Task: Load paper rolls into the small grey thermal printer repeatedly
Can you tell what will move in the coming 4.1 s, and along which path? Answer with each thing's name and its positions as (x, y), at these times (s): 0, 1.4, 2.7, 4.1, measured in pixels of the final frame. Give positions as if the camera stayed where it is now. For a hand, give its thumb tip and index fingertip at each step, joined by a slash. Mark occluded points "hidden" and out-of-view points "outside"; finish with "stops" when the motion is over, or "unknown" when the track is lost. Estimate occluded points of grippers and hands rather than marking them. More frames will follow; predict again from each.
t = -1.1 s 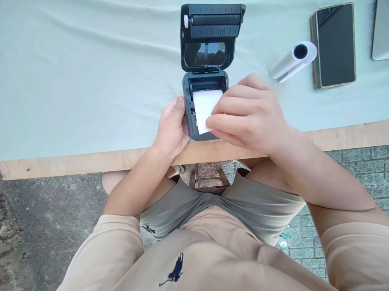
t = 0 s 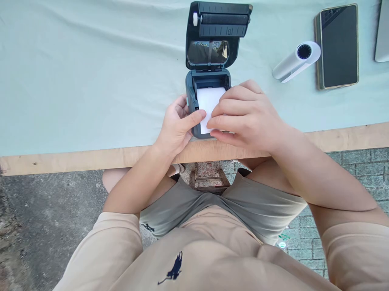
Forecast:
small grey thermal printer: (208, 99) (208, 102) (214, 106) (211, 107)
white paper roll: (210, 106) (214, 121) (215, 128) (213, 129)
left hand: (210, 107)/(200, 99) (204, 100)/(201, 97) (186, 88)/(201, 98) (180, 93)/(198, 98)
right hand: (207, 126)/(212, 127) (215, 99)/(209, 61) (210, 113)/(205, 67) (216, 113)/(206, 75)

